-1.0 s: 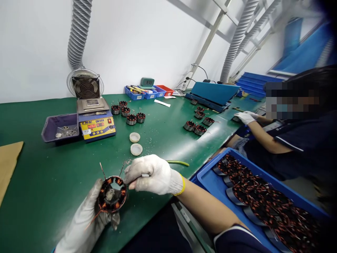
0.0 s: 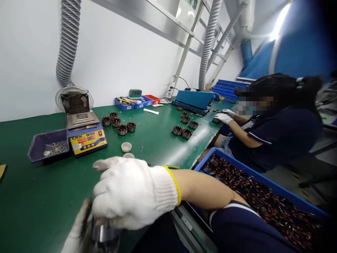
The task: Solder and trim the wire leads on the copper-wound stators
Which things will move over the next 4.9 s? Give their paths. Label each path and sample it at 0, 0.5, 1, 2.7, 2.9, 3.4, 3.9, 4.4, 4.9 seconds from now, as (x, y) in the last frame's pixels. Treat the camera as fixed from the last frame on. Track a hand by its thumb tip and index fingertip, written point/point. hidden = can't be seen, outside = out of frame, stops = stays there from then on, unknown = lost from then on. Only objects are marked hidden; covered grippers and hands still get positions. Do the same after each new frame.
copper-wound stator with wire leads: (106, 233) (106, 218) (103, 214) (111, 224) (110, 221) (110, 215) (109, 210) (108, 207) (122, 227)
right hand: (102, 227)/(105, 218) (103, 208)/(107, 202) (92, 203)/(97, 199) (133, 193)/(130, 189) (137, 200)/(132, 204) (165, 195)/(162, 164) (165, 186)/(158, 167) (123, 236)/(127, 189) outside/(113, 207)

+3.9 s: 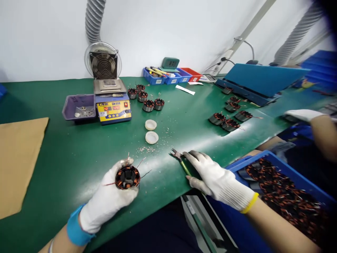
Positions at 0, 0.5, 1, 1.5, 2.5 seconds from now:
copper-wound stator with wire leads: (127, 179) (127, 177) (140, 199) (145, 192) (163, 174)
left hand: (139, 188)/(129, 161) (140, 180)/(125, 160) (131, 184)/(136, 166) (115, 165)/(124, 172) (119, 160)/(120, 169)
right hand: (187, 174)/(183, 153) (139, 206)/(148, 167) (140, 231)/(131, 178) (144, 227)/(138, 181) (162, 197)/(154, 158)

